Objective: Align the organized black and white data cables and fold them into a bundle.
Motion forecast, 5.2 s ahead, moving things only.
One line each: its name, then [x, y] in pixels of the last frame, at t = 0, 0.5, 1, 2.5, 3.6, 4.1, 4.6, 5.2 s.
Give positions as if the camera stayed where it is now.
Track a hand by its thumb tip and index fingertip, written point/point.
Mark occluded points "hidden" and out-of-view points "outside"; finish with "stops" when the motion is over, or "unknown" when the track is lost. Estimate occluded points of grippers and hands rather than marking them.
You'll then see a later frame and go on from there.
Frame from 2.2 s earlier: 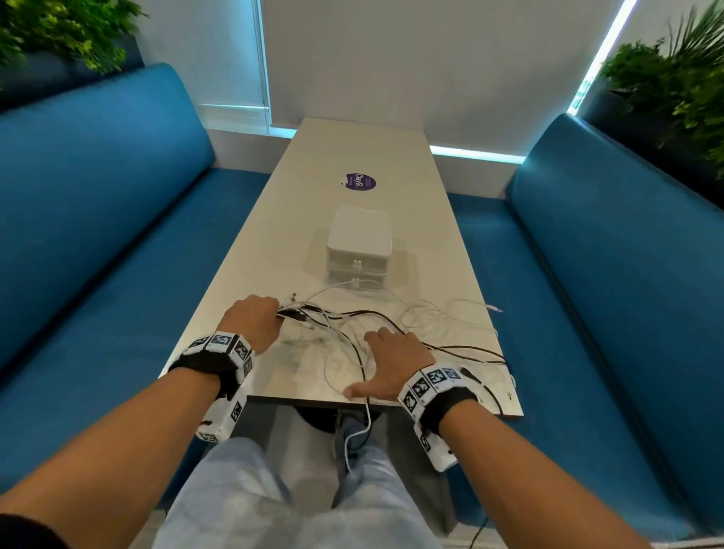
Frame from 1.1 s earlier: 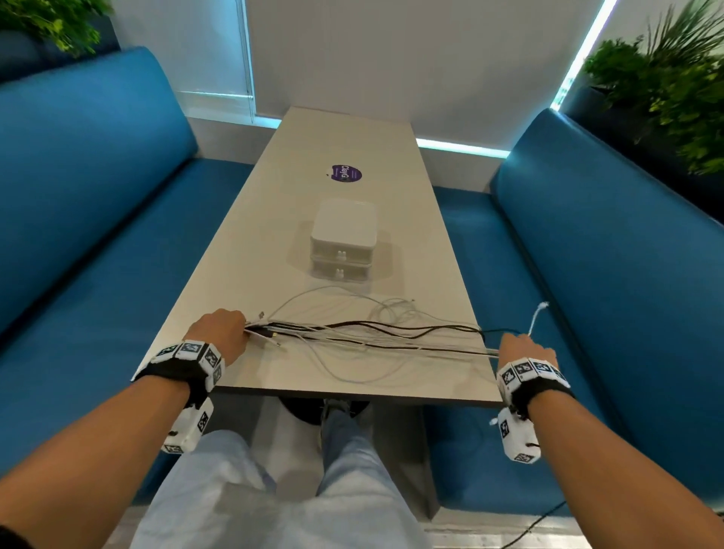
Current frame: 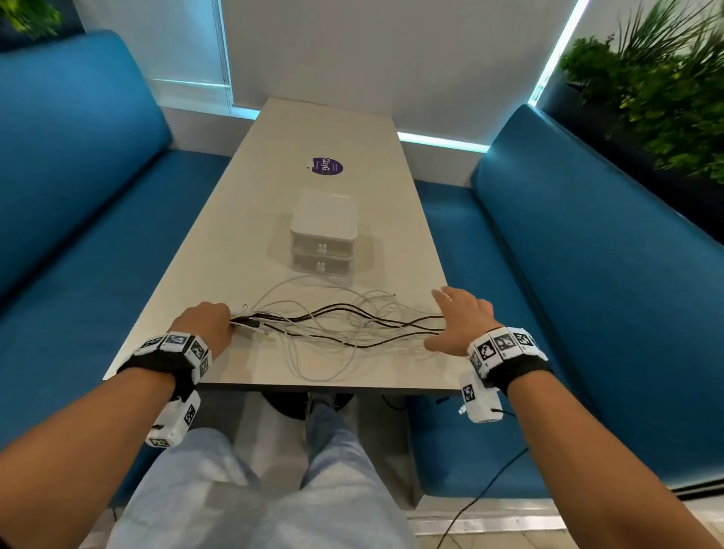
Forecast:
bundle of black and white data cables: [339, 324] [330, 309] [363, 315] [368, 326] [368, 326] [361, 321] [367, 316] [371, 313]
left hand: [223, 323]/[218, 329] [230, 284]/[221, 291] [247, 275]/[238, 280] [247, 291]/[238, 300] [241, 292]/[232, 301] [244, 290]/[234, 299] [240, 283]/[230, 292] [231, 278]/[217, 287]
right hand: [426, 341]/[434, 290] [400, 337]/[409, 328] [425, 351]/[455, 324] [485, 355]/[511, 341] [504, 353]/[515, 335] [459, 342]/[459, 345] [505, 360]/[511, 357] [487, 359]/[516, 362]

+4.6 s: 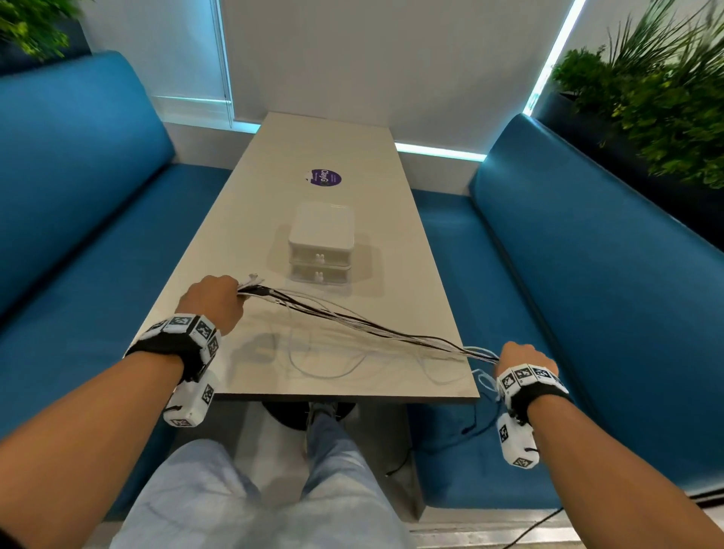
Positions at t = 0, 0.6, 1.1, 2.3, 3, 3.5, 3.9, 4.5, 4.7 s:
bundle of black and white data cables: [364, 325] [368, 322] [365, 323] [356, 320] [271, 304] [337, 298] [358, 310] [353, 332] [356, 334]
left hand: [238, 293]/[229, 302] [230, 289]/[216, 298] [228, 292]/[216, 303] [293, 310]/[272, 305] [269, 244]/[260, 253] [249, 225]/[247, 232] [231, 221]/[231, 224] [220, 232]/[220, 246] [218, 233]/[219, 249]
right hand: [503, 367]/[509, 364] [486, 366]/[515, 369] [487, 366]/[523, 367] [437, 320]/[429, 320] [270, 315]/[279, 306] [393, 328]/[402, 329] [475, 348]/[479, 356] [444, 361]/[480, 368] [476, 360]/[504, 381]

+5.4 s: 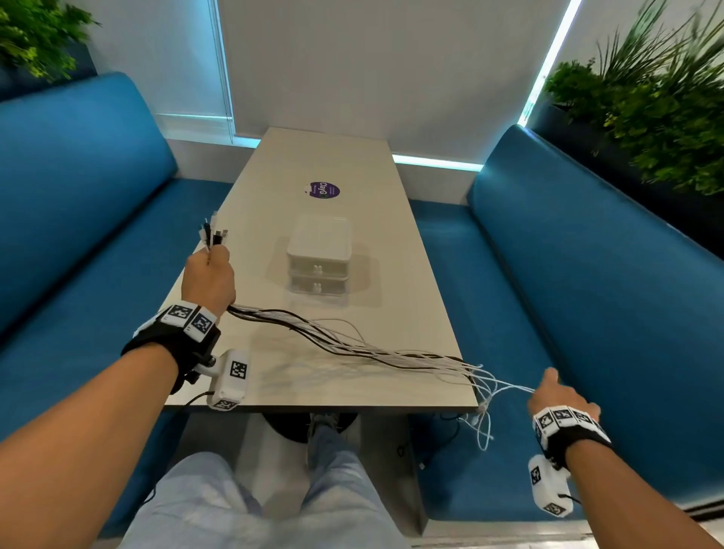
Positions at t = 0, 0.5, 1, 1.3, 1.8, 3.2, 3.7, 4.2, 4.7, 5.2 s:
bundle of black and white data cables: [362, 350] [361, 356] [364, 358] [355, 358] [337, 345] [331, 326] [329, 323] [320, 314] [317, 296] [322, 301]
left hand: [220, 252]/[219, 267] [216, 260]/[217, 275] [221, 262]/[219, 277] [234, 262]/[233, 280] [275, 258]/[276, 276] [328, 340]/[310, 338] [307, 332]/[296, 335] [301, 310]/[285, 313] [291, 279]/[276, 312] [346, 319]/[329, 327]
right hand: [550, 402]/[544, 392] [512, 433]/[525, 438] [490, 449]/[518, 424] [459, 424]/[477, 387] [405, 366]/[393, 311] [341, 321]/[355, 333] [335, 322]/[349, 332] [329, 320]/[345, 331] [336, 331]/[346, 339] [314, 347]/[323, 346]

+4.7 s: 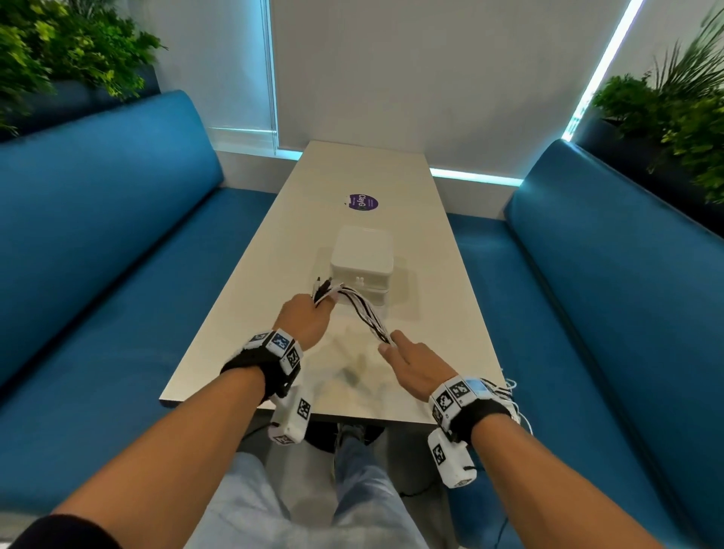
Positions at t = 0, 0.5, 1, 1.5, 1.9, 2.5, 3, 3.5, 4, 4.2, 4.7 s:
bundle of black and white data cables: [362, 308] [366, 313] [373, 266] [384, 323] [353, 331] [321, 285] [315, 340] [361, 344] [364, 354] stops
left hand: [338, 290]/[321, 321] [390, 333]/[372, 339] [385, 260]/[392, 286] [365, 257]/[368, 281] [286, 246]/[293, 265] [325, 268]/[332, 287] [307, 275]/[307, 299] [368, 376]/[359, 359] [343, 359]/[341, 356] [340, 365]/[341, 364] [362, 354]/[339, 357]
right hand: [380, 344]/[388, 353] [357, 358]/[364, 358] [373, 323]/[381, 320] [505, 380]/[513, 384] [453, 377]/[476, 362] [324, 376]/[336, 330] [358, 355]/[378, 365] [366, 363]/[382, 358] [382, 364]/[399, 366] [379, 364]/[396, 367] [377, 359]/[394, 366]

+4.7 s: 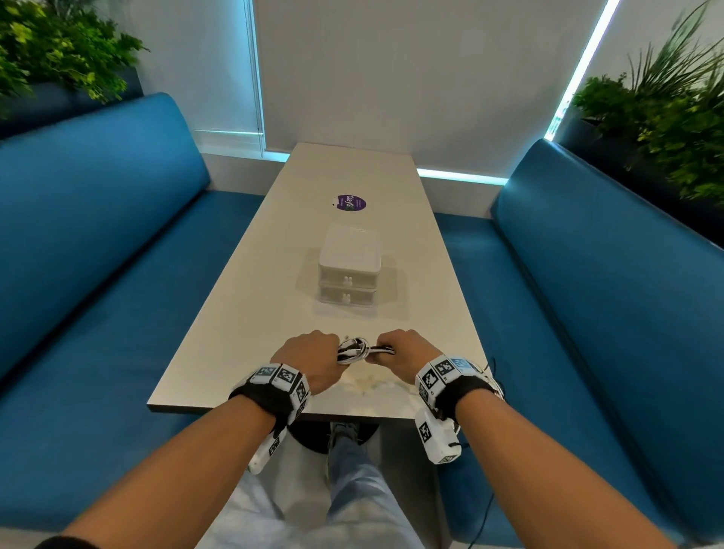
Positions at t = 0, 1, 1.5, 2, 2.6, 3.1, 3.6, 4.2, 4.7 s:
bundle of black and white data cables: [354, 350] [315, 309] [333, 304] [350, 321] [342, 312] [290, 298] [322, 307] [324, 304] [308, 291]
left hand: [351, 352]/[328, 356] [303, 307]/[289, 325] [338, 317]/[311, 336] [363, 351]/[351, 337] [352, 323]/[343, 331] [297, 309]/[299, 302] [335, 319]/[332, 319] [343, 313]/[336, 313] [334, 291]/[323, 314]
right hand: [367, 357]/[384, 364] [387, 379]/[394, 364] [350, 376]/[357, 364] [365, 393]/[345, 375] [354, 389]/[353, 371] [393, 388]/[395, 340] [294, 382]/[323, 355] [315, 368]/[328, 359] [331, 379]/[345, 382]

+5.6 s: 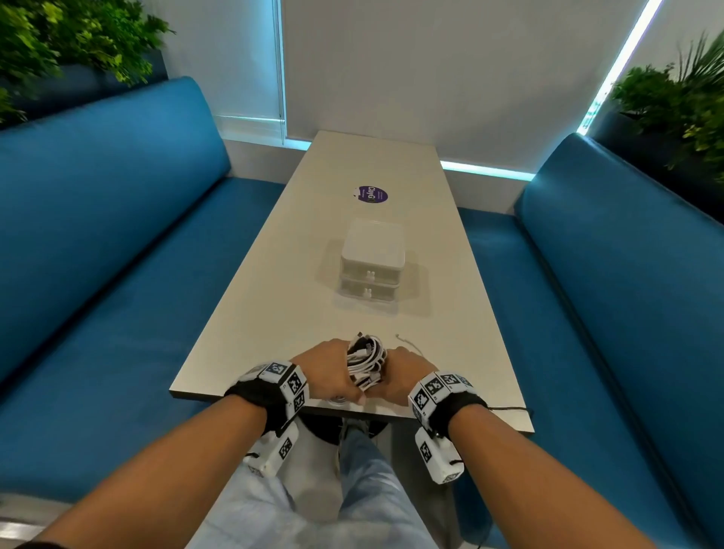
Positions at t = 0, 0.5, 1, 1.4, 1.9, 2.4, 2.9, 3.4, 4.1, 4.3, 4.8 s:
bundle of black and white data cables: [365, 360] [358, 364] [349, 368] [350, 373] [361, 355] [358, 348] [357, 352] [366, 369] [363, 329] [346, 309] [334, 311]
left hand: [364, 403]/[364, 377] [345, 397]/[335, 380] [338, 396]/[329, 388] [343, 397]/[330, 393] [351, 375]/[348, 375] [341, 369]/[344, 377] [353, 379]/[349, 382] [343, 402]/[338, 405] [371, 345]/[353, 347] [361, 321]/[345, 333] [345, 322]/[335, 343]
right hand: [362, 390]/[371, 374] [376, 399]/[391, 377] [393, 400]/[418, 383] [396, 382]/[396, 372] [361, 394]/[375, 318] [335, 405]/[380, 322] [334, 409]/[372, 337] [359, 388]/[372, 350] [386, 354]/[393, 356] [390, 361]/[394, 358] [391, 380]/[370, 326]

